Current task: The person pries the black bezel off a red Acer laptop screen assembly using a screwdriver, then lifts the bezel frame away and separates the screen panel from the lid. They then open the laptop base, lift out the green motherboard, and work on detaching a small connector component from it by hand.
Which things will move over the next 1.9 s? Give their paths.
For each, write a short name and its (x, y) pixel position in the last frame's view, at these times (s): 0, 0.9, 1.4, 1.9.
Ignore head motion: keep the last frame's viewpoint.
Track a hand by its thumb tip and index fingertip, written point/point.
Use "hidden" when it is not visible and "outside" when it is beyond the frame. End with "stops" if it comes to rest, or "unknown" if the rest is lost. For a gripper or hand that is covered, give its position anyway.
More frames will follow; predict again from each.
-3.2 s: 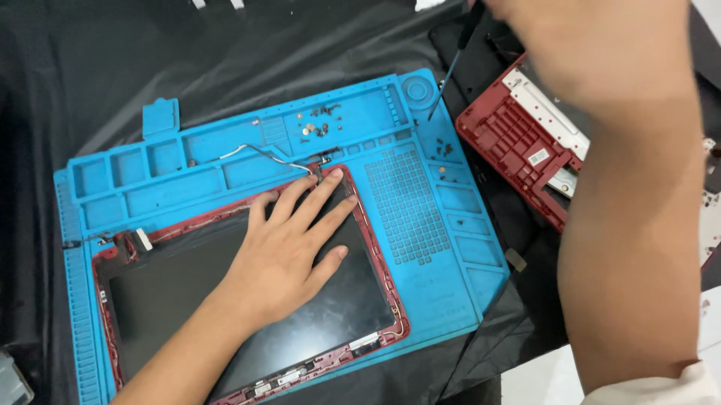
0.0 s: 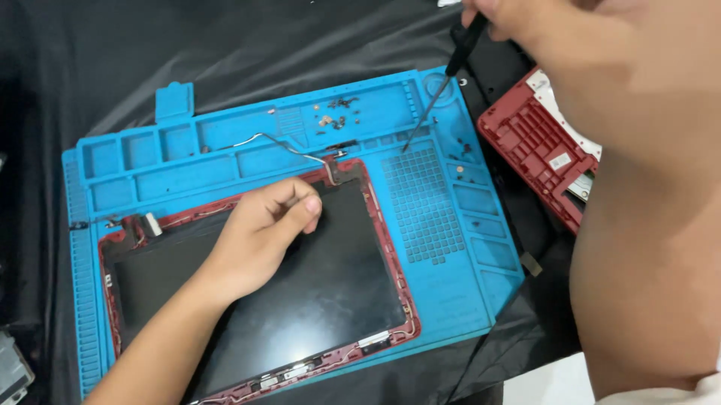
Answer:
black screwdriver with blue cap: (455, 65) hidden hidden (487, 72)
left hand: (318, 201)/(320, 217) (305, 209)/(294, 208) (293, 198)/(284, 201) (316, 209)/(300, 210)

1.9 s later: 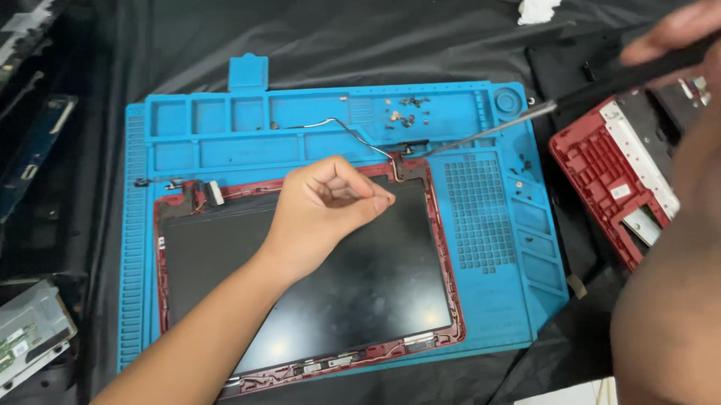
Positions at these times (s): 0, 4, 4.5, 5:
black screwdriver with blue cap: (580, 98) (521, 149) (514, 148) (507, 146)
left hand: (380, 200)/(365, 199) (362, 181)/(369, 178) stops
right hand: outside/(672, 72) (647, 135)/(607, 136) unknown

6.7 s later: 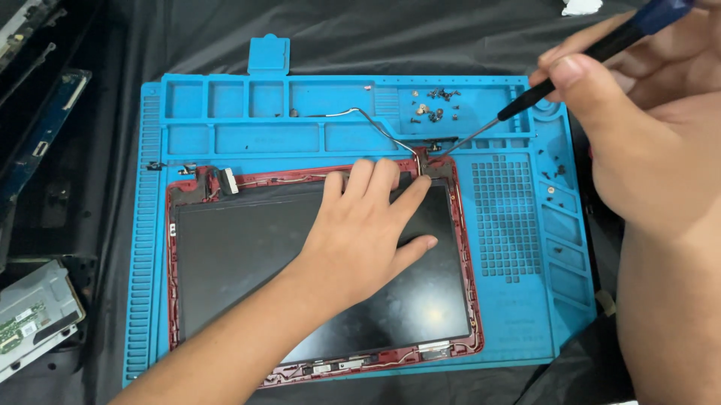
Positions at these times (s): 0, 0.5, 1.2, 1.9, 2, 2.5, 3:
black screwdriver with blue cap: (532, 97) (519, 99) (515, 103) (511, 114) (498, 113) (511, 115) (506, 116)
right hand: (569, 69)/(568, 75) (547, 86)/(611, 5) (570, 85)/(615, 16) (554, 93)/(584, 31) (560, 110)/(596, 50) (544, 84)/(593, 2) (556, 101)/(587, 31)

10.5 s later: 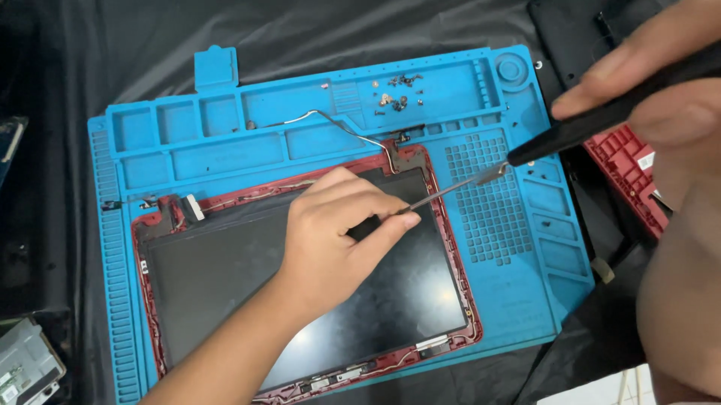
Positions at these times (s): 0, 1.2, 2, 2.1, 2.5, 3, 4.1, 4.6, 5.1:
black screwdriver with blue cap: (539, 146) (507, 110) (500, 119) (500, 118) (506, 107) (501, 106) (496, 105) stops
left hand: (411, 219)/(399, 214) (424, 259)/(418, 184) (425, 260)/(420, 193) (425, 260)/(415, 184) stops
right hand: (655, 127)/(610, 133) (538, 83)/(547, 18) (530, 90)/(527, 11) (535, 88)/(526, 17) (550, 65)/(521, 72) (543, 61)/(523, 56) (529, 72)/(501, 72) (525, 74)/(506, 71) (513, 74)/(498, 67)

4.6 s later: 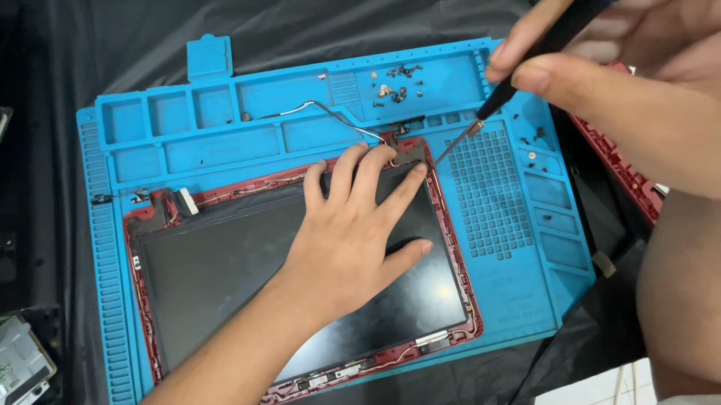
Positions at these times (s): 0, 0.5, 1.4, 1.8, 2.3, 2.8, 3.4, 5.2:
black screwdriver with blue cap: (502, 93) (498, 93) (503, 103) (500, 99) (488, 107) (485, 115) (493, 108) hidden
left hand: (426, 251)/(417, 172) (426, 251)/(417, 171) (425, 250)/(415, 171) (426, 247)/(419, 170) (426, 251)/(418, 174) (425, 249)/(418, 171) (425, 251)/(410, 169) (416, 282)/(386, 203)
right hand: (532, 59)/(513, 55) (520, 58)/(504, 51) (546, 56)/(553, 36) (557, 59)/(557, 49) (520, 69)/(530, 40) (521, 88)/(531, 3) (546, 92)/(555, 46) unknown

